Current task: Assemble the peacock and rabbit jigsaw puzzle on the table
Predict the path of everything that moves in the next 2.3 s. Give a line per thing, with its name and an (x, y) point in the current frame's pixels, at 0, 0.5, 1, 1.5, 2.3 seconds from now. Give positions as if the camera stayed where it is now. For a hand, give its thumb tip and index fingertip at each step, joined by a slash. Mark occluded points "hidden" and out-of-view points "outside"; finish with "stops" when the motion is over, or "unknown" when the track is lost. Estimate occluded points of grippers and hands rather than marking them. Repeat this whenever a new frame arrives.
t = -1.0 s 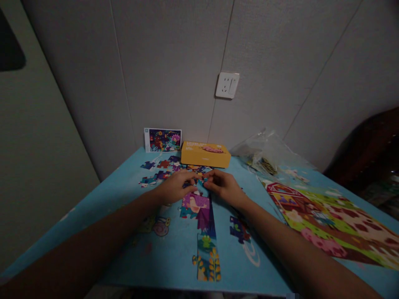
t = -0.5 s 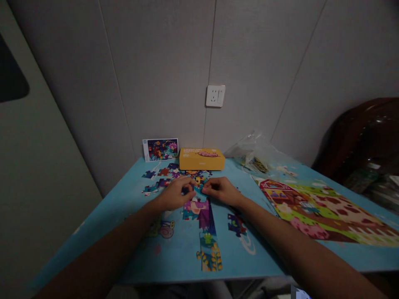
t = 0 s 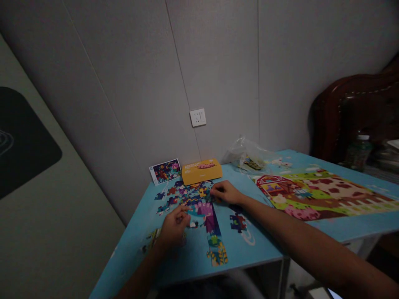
teal puzzle piece with white corner: (191, 220) (197, 241) (199, 243) (202, 248) (204, 247)
left hand: (191, 218)/(191, 215) (195, 233)/(195, 231) (196, 233)/(196, 230) (196, 239)/(195, 230) (200, 244)/(199, 230)

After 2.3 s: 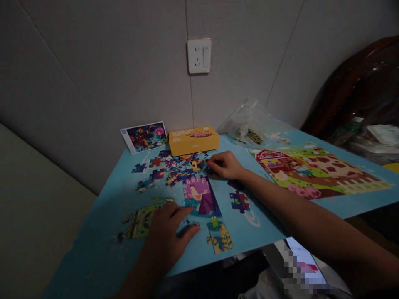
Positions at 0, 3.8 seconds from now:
right hand: (209, 165)/(211, 170) outside

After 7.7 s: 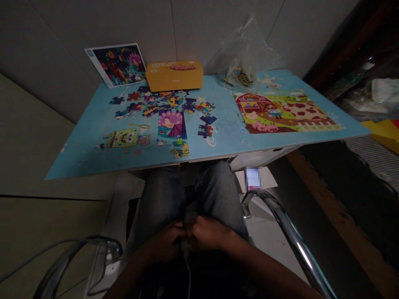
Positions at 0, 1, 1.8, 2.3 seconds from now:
white earbud case: hidden (199, 208) (192, 202) (194, 202)
left hand: (183, 247)/(197, 244) (190, 214)/(190, 222) stops
right hand: (192, 239)/(189, 239) (198, 197)/(193, 197) (192, 199)/(191, 198) (193, 199)/(193, 198)

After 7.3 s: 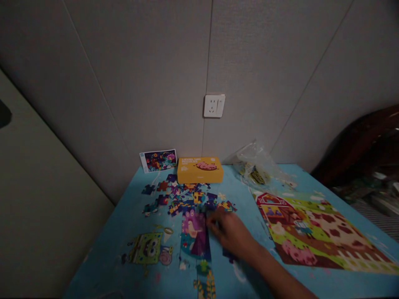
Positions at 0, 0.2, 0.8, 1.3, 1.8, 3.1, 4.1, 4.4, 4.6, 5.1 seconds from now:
right hand: (209, 227)/(205, 232) (208, 191)/(207, 188) (206, 191)/(205, 192) (202, 192)/(205, 186) (212, 192)/(212, 189) (191, 234)/(187, 234) (192, 235)/(187, 235) (192, 235)/(187, 236) (193, 235)/(187, 237) (196, 229)/(191, 233)

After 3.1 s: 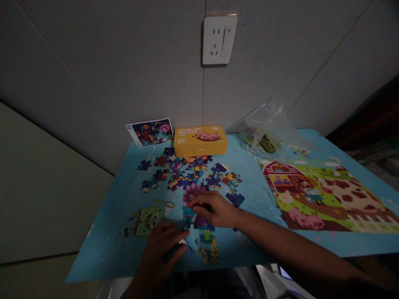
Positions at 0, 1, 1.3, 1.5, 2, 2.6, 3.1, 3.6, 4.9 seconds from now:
teal puzzle piece with white corner: (188, 231) (188, 231) (188, 231) (188, 231) (188, 231) (188, 231) (194, 235) stops
purple puzzle piece with white rabbit head: hidden hidden hidden hidden hidden hidden (167, 163) (169, 161) (174, 227)
left hand: (184, 245)/(189, 233) (170, 248)/(179, 234) (159, 230)/(167, 220) (157, 203)/(163, 197) (171, 164)/(169, 162) (167, 164)/(168, 161) (166, 165)/(166, 164) (171, 164)/(169, 160) (168, 218)/(169, 214)
right hand: (193, 210)/(188, 210) (194, 210)/(188, 210) (194, 210)/(188, 210) (195, 210)/(189, 211) (198, 204)/(192, 208) (197, 204)/(192, 207) (200, 206)/(193, 208) (197, 211)/(191, 213) (204, 257)/(187, 222)

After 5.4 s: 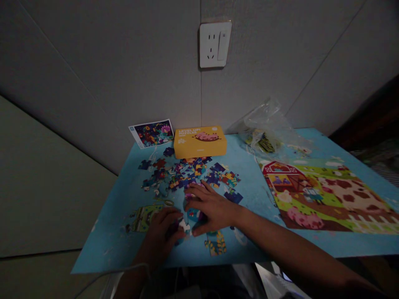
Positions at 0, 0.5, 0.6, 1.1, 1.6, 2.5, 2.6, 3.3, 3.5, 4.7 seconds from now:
purple puzzle piece with white rabbit head: (183, 226) (178, 230) (174, 224) (156, 224) stops
teal puzzle piece with white rabbit body: hidden hidden hidden hidden (156, 167) (193, 230) (191, 228) (196, 245) stops
left hand: (180, 230)/(181, 219) (175, 239)/(179, 223) (172, 232)/(176, 216) (170, 174)/(169, 167) (163, 164)/(162, 162) (188, 233)/(186, 235) (189, 233)/(189, 231) (189, 250)/(201, 238) (193, 251)/(201, 238) (197, 252)/(202, 244)
right hand: (196, 234)/(187, 211) (196, 210)/(190, 208) (196, 209)/(190, 208) (197, 204)/(193, 204) (197, 203)/(192, 203) (192, 202)/(201, 206) stops

